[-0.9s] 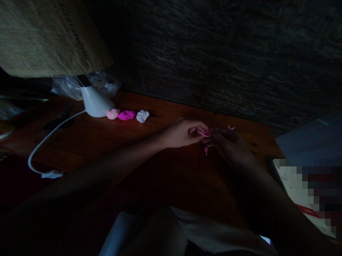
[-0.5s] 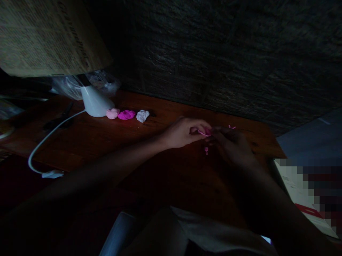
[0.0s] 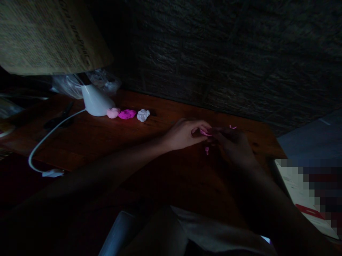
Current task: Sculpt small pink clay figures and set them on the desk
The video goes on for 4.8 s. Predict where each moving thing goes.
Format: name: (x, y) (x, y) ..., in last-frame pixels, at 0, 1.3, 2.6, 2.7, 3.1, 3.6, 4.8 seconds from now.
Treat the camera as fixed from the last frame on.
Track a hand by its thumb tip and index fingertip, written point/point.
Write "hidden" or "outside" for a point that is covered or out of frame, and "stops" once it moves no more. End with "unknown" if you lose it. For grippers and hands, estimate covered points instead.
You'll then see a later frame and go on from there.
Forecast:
pink clay disc: (206, 132) (204, 132) (212, 127) (211, 128) (211, 129) (212, 133) (206, 139)
left hand: (207, 138)/(210, 132) (207, 137)/(212, 132) (215, 129)/(210, 127) (215, 129)/(208, 130) (214, 126)/(209, 130) (203, 125)/(204, 123) (205, 141)/(208, 141)
right hand: (205, 130)/(204, 133) (210, 131)/(205, 134) (211, 128)/(204, 134) (215, 125)/(206, 129) (216, 129)/(212, 121) (213, 139)/(209, 132) (211, 146)/(206, 144)

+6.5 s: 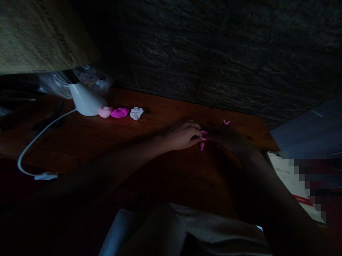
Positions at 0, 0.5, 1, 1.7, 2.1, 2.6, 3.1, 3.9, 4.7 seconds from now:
left hand: (201, 140)/(202, 143) (201, 142)/(200, 143) (201, 141)/(202, 140) (201, 143)/(202, 141) (200, 144)/(202, 142) (202, 142)/(203, 144) (208, 143)/(203, 144) (204, 146)/(206, 142) (202, 146)/(203, 141)
right hand: (199, 136)/(203, 140) (198, 135)/(204, 142) (198, 133)/(205, 141) (200, 134)/(204, 140) (200, 134)/(202, 139) (200, 134)/(205, 140) (202, 134)/(202, 137) (205, 132)/(207, 139) (207, 133)/(206, 138)

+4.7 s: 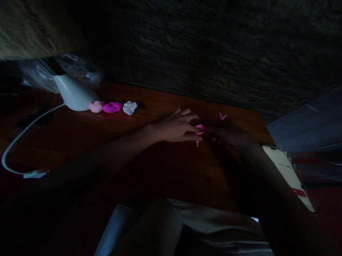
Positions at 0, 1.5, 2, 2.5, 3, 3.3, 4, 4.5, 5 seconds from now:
left hand: (198, 140)/(199, 135) (194, 133)/(195, 130) (194, 130)/(195, 129) (196, 132)/(195, 127) (196, 132)/(197, 127) (197, 132)/(197, 126) (195, 131)/(198, 125) (196, 132)/(200, 129) (195, 129)/(195, 128)
right hand: (203, 127)/(203, 132) (203, 127)/(200, 130) (198, 126)/(198, 130) (193, 126)/(199, 134) (192, 127)/(199, 134) (191, 128)/(199, 133) (198, 125)/(202, 132) (212, 124)/(208, 128) (205, 129)/(198, 126)

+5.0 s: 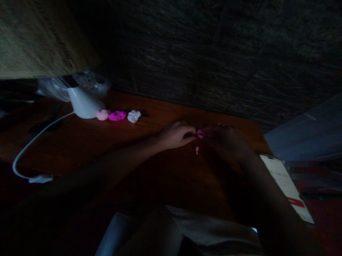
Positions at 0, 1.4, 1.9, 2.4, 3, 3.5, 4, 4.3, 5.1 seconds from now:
pink clay disc: (200, 134) (200, 134) (203, 136) (202, 136) (204, 135) (204, 135) (207, 133) stops
small pink clay piece: (197, 150) (197, 150) (197, 150) (197, 150) (197, 150) (197, 150) (197, 150) (197, 150) (215, 135)
left hand: (195, 138)/(195, 137) (202, 138)/(201, 138) (201, 138)/(202, 138) (202, 138)/(202, 138) (201, 140)/(202, 138) (202, 138)/(201, 139) (202, 137)/(200, 136) (198, 135)/(198, 136) (202, 139)/(209, 137)
right hand: (204, 138)/(198, 135) (207, 137)/(202, 138) (209, 137)/(201, 137) (209, 138)/(202, 137) (209, 142)/(206, 141) (207, 140)/(202, 138) (212, 139)/(207, 138) (208, 136)/(207, 138) (217, 132)/(213, 133)

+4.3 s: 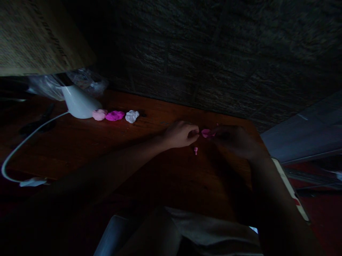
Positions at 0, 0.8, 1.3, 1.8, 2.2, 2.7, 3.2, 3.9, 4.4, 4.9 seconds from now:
small pink clay piece: (196, 150) (213, 135) (211, 134) (212, 134) (213, 133) stops
left hand: (197, 136)/(197, 136) (201, 140)/(207, 137) (200, 139)/(206, 138) (200, 139)/(204, 137) (200, 139)/(204, 136) (200, 140)/(205, 136) (200, 140)/(205, 137) (200, 140)/(203, 137) (200, 139)/(206, 135) (201, 136)/(193, 138)
right hand: (207, 137)/(206, 138) (216, 132)/(211, 133) (213, 132)/(210, 133) (212, 133)/(209, 135) (217, 132)/(213, 135) (216, 137)/(209, 134) (220, 137)/(211, 133) (217, 137)/(210, 135) (218, 138)/(212, 135) (236, 117)/(233, 121)

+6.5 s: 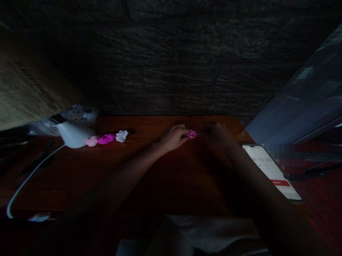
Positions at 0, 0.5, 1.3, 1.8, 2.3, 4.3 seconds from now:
right hand: (201, 131)/(196, 132) (197, 131)/(198, 126) (193, 134)/(187, 135) (193, 135)/(190, 137) (198, 134)/(193, 136) unknown

